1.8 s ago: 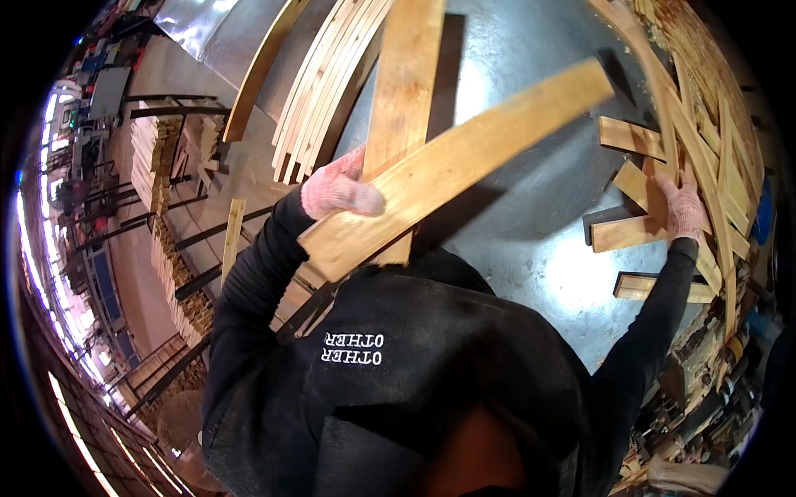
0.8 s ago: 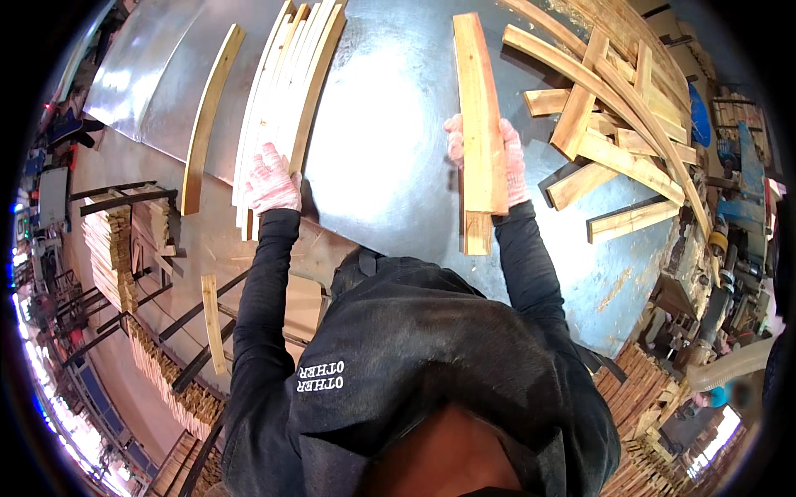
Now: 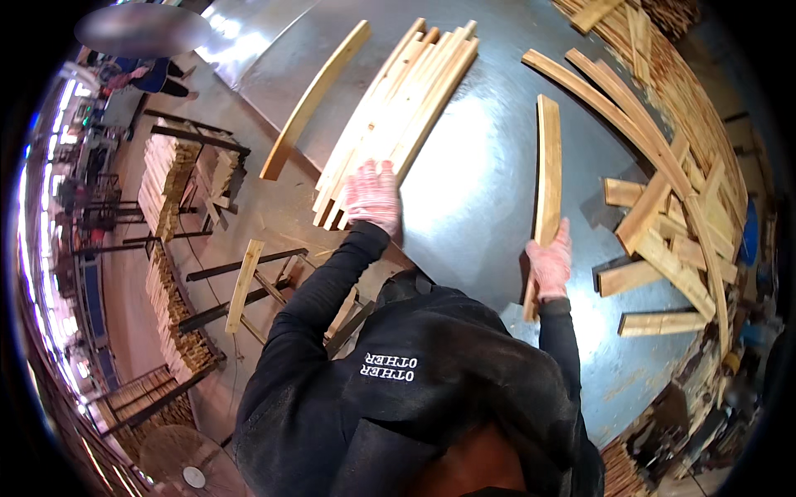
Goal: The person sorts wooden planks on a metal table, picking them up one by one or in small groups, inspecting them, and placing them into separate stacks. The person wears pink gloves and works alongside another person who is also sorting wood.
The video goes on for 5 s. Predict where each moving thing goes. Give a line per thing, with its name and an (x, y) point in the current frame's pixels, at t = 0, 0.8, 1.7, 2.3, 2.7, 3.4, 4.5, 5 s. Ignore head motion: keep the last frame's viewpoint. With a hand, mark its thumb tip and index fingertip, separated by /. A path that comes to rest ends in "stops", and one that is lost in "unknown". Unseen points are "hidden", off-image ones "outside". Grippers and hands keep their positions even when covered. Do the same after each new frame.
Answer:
wooden plank: (547, 193) (405, 72) (321, 93) (321, 93) (321, 93) (321, 93) (321, 93) hidden
pair of wooden planks: (609, 112) (569, 67) (609, 127) (540, 142) (516, 119) (501, 111) (482, 118) (488, 114)
wooden plank: hidden hidden (535, 86) (535, 86) (548, 101) (505, 112) (481, 107) (496, 112)
long wooden plank: hidden hidden hidden (686, 152) (686, 152) (686, 152) (517, 187) (501, 198)
left hand: (397, 194)/(386, 160) (391, 76)/(396, 61) (367, 101)/(377, 96) (522, 196)/(519, 190) (506, 185)/(507, 181) (469, 204)/(454, 182) (466, 193)/(429, 151) (498, 192)/(454, 144)
right hand: (533, 244)/(566, 222) (601, 105)/(621, 80) (619, 131)/(598, 137) (534, 146)/(552, 156) (576, 162)/(601, 149) (558, 168)/(561, 144) (511, 153)/(507, 163) (493, 198)/(493, 193)

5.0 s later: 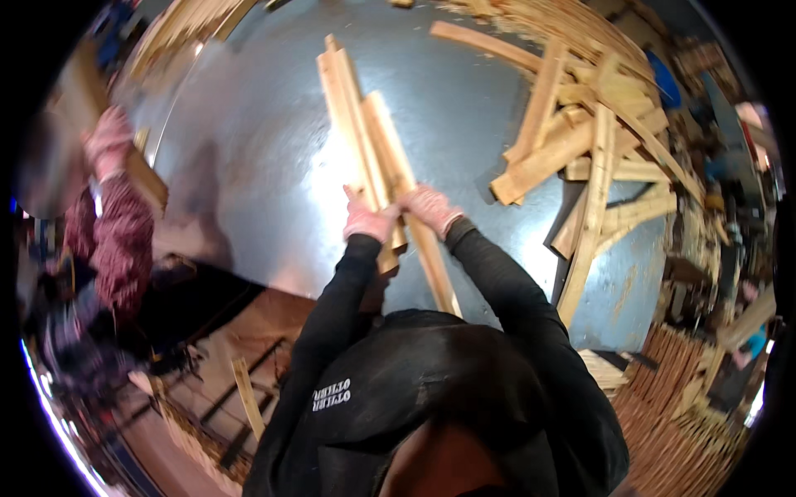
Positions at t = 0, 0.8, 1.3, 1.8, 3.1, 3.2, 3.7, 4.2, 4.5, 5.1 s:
pair of wooden planks: (354, 143) (301, 151) (301, 151) (301, 151) hidden hidden hidden hidden hidden hidden
wooden plank: (361, 137) (313, 145) (313, 145) (313, 145) hidden hidden hidden hidden hidden hidden
long wooden plank: (413, 205) (569, 83) (569, 83) (569, 83) hidden hidden hidden hidden hidden hidden
wooden plank: (560, 155) (469, 168) (234, 168) (245, 143) hidden hidden hidden hidden hidden hidden
long wooden plank: (593, 211) (593, 211) (567, 179) (445, 98) (391, 149) (391, 149) (391, 149) (391, 149) (391, 149) (401, 150)
wooden plank: hidden hidden hidden hidden (423, 134) (416, 136) (418, 136) (310, 132) (294, 106) (305, 139)
wooden plank: hidden (540, 77) (540, 77) (540, 77) (546, 102) (546, 103) (444, 136) (296, 111) (286, 101) (285, 130)
wooden plank: hidden hidden hidden hidden (558, 158) (558, 158) (558, 158) (520, 198) (509, 176) (435, 163)
left hand: (402, 207)/(342, 186) (389, 230)/(368, 209) (241, 249)/(228, 255) (442, 160)/(442, 153) (425, 190)/(425, 181) (415, 191)/(410, 186) (428, 187)/(427, 186) (310, 197)/(292, 187) (309, 175)/(282, 156) (414, 210)/(409, 190)
right hand: (403, 212)/(401, 207) (450, 174)/(428, 148) (554, 167)/(584, 151) (458, 41)/(462, 31) (516, 131)/(550, 113) (518, 131)/(551, 117) (450, 136)/(450, 130) (517, 177)/(559, 170) (492, 182)/(524, 170) (429, 161)/(436, 156)

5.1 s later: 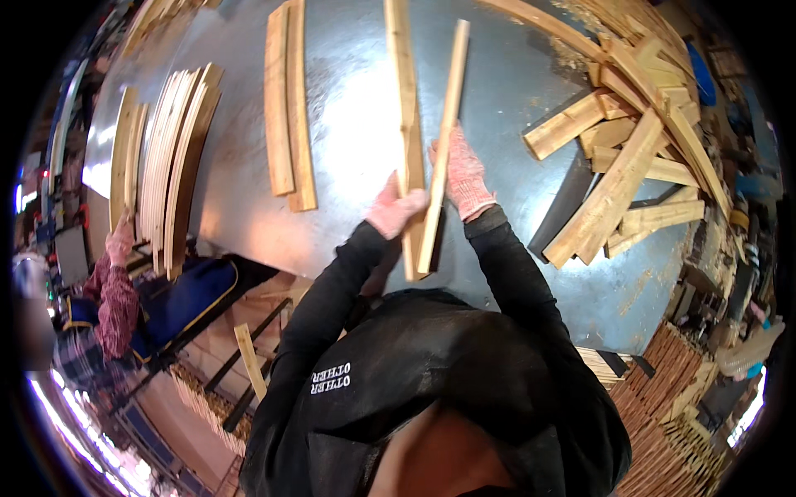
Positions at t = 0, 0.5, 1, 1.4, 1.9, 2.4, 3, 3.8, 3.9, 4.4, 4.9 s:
long wooden plank: (407, 124) (396, 82) (404, 139) (451, 75) (430, 50) (436, 49) (450, 55) (342, 107) (330, 88) (360, 71) (360, 71)
wooden plank: (300, 109) (300, 109) (300, 109) (300, 109) (282, 87) (246, 68) outside outside outside hidden hidden
wooden plank: (279, 99) (279, 99) (279, 99) (279, 99) (272, 88) (239, 74) outside outside outside hidden hidden
wooden plank: (444, 147) (419, 141) (386, 116) (284, 65) (278, 68) (240, 51) outside outside outside hidden hidden
wooden plank: hidden hidden (460, 48) (460, 48) (460, 48) (460, 48) (460, 48) (461, 82) (443, 89) (397, 120) (222, 102)
wooden plank: hidden hidden hidden hidden hidden hidden hidden (662, 68) (662, 68) (603, 92) (477, 76)
left hand: (418, 196)/(415, 171) (416, 185)/(405, 174) (410, 198)/(411, 188) (313, 154)/(288, 135) (300, 161)/(257, 145) (267, 152)/(240, 147) (215, 2)/(210, 4) (323, 139)/(304, 116) (332, 145)/(301, 116) (393, 184)/(397, 173) (240, 160)/(230, 160)
right hand: (439, 139)/(449, 130) (431, 168)/(442, 148) (395, 165)/(427, 134) (458, 135)/(488, 95) (447, 110)/(473, 73) (455, 114)/(479, 79) (460, 120)/(483, 85) (435, 74)/(485, 69) (439, 79)/(462, 70) (552, 68)/(621, 114) (484, 110)/(535, 99)

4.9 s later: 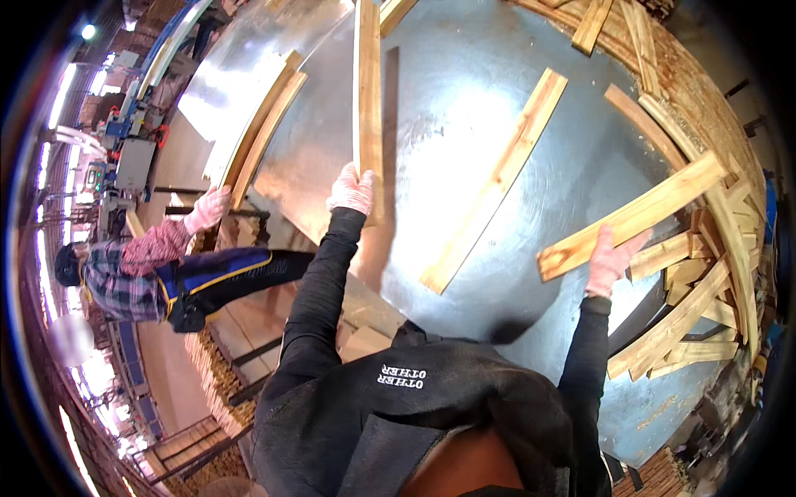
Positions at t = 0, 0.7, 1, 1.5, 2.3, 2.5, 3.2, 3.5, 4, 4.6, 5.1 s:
long wooden plank: (498, 180) (498, 180) (498, 180) (498, 180) (511, 213) (507, 206) (475, 183) (476, 183) (476, 188) (472, 180) (472, 180)
wooden plank: (368, 106) outside outside hidden hidden hidden hidden hidden hidden hidden hidden
wooden plank: (632, 217) (575, 183) (574, 179) (565, 168) (508, 174) (502, 175) (477, 158) (476, 163) (478, 165) (468, 164) (468, 164)
short wooden plank: hidden (631, 201) (631, 201) (631, 201) (575, 227) (519, 220) (512, 208) (523, 205) (699, 200) hidden hidden
wooden plank: hidden hidden hidden hidden hidden hidden hidden hidden (553, 241) (403, 130) (368, 153)
wooden plank: hidden hidden hidden hidden hidden hidden hidden hidden (659, 160) (659, 160) (644, 109)
left hand: (370, 173)/(358, 167) (410, 24)/(406, 24) (455, 15)/(451, 17) (463, 64)/(457, 47) (487, 231)/(503, 233) (495, 265)/(498, 258) (443, 252)/(430, 232) (445, 253)/(426, 224) (450, 250)/(428, 207) (365, 204)/(353, 190) (355, 207)/(340, 201)
right hand: (606, 226)/(648, 230) (554, 237)/(590, 232) (555, 231)/(591, 224) (542, 207)/(574, 205) (578, 246)/(549, 240) (498, 256)/(526, 237) (484, 235)/(520, 209) (506, 250)/(541, 222) (544, 297)/(552, 261) (634, 269)/(658, 249) (615, 143)/(649, 132)

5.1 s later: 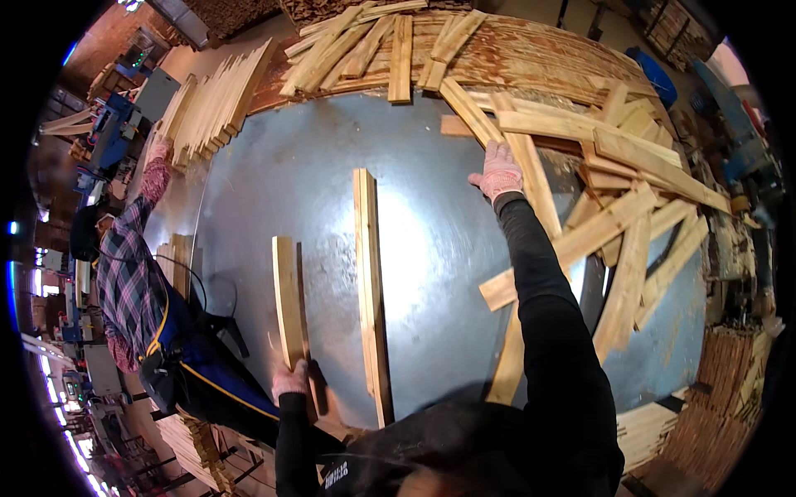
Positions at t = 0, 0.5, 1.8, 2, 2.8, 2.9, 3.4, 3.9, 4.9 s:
wooden plank: (289, 311) (175, 223) (276, 295) (213, 303) (213, 303) (213, 303) (213, 303) (213, 303) hidden
wooden plank: (479, 124) (394, 243) (269, 294) (207, 305) (207, 305) (207, 305) (207, 305) (207, 305) hidden
reddish wooden plank: hidden hidden (482, 207) (455, 248) (296, 266) (295, 264) (307, 306) (307, 306) hidden
pair of wooden planks: hidden hidden (564, 267) (564, 267) (545, 294) (541, 292) (480, 262) (506, 296) (440, 288)
long wooden plank: (510, 354) (510, 354) (510, 354) (510, 354) (510, 354) (510, 354) (510, 354) (510, 354) (527, 322)
left hand: (303, 361)/(290, 361) (207, 310)/(201, 292) (295, 351)/(268, 339) (432, 344)/(429, 315) (315, 342)/(301, 341) (310, 340)/(291, 339) (463, 262)/(466, 240) (505, 332)/(480, 303) (466, 290)/(451, 285)
right hand: (474, 172)/(497, 138) (447, 230)/(422, 207) (513, 222)/(505, 232) (473, 256)/(458, 251) (569, 281)/(547, 252) (574, 274)/(555, 241) (501, 266)/(473, 274) (513, 243)/(518, 236) (516, 335)/(545, 309)

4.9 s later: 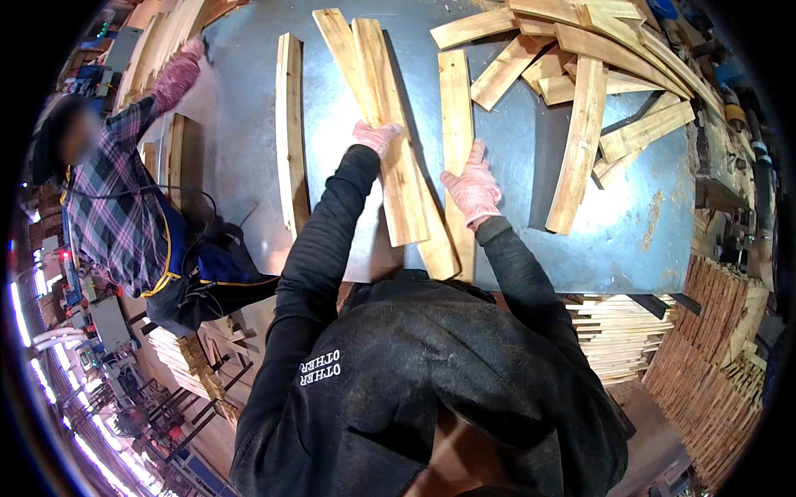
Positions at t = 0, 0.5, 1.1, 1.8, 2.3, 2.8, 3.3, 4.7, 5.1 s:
pair of wooden planks: (389, 143) (345, 97) (240, 132) (240, 132) (240, 132) (240, 132) (240, 132) (240, 132) hidden
long wooden plank: (458, 155) (436, 151) (430, 85) hidden hidden hidden hidden hidden hidden
wooden plank: hidden hidden hidden hidden (481, 145) (472, 144) (479, 131) (372, 171) (356, 162)
wooden plank: hidden hidden (623, 56) (623, 56) (623, 56) (621, 133) (590, 147) (336, 136) (324, 123)
bunch of wooden planks: hidden hidden hidden hidden hidden hidden hidden (548, 42) (396, 99)
left hand: (393, 125)/(382, 123) (345, 155)/(317, 147) (371, 200)/(346, 170) (313, 220)/(294, 210) (506, 92)/(480, 67) (457, 176)/(454, 142) (495, 145)/(489, 131) (381, 165)/(382, 159) (367, 156)/(364, 154)
right hand: (447, 169)/(482, 148) (431, 153)/(447, 138) (465, 109)/(459, 100) (568, 31)/outside (503, 137)/(513, 105) (618, 113)/(644, 134) (544, 235)/(586, 207) (547, 156)/(578, 95) (425, 158)/(419, 128)

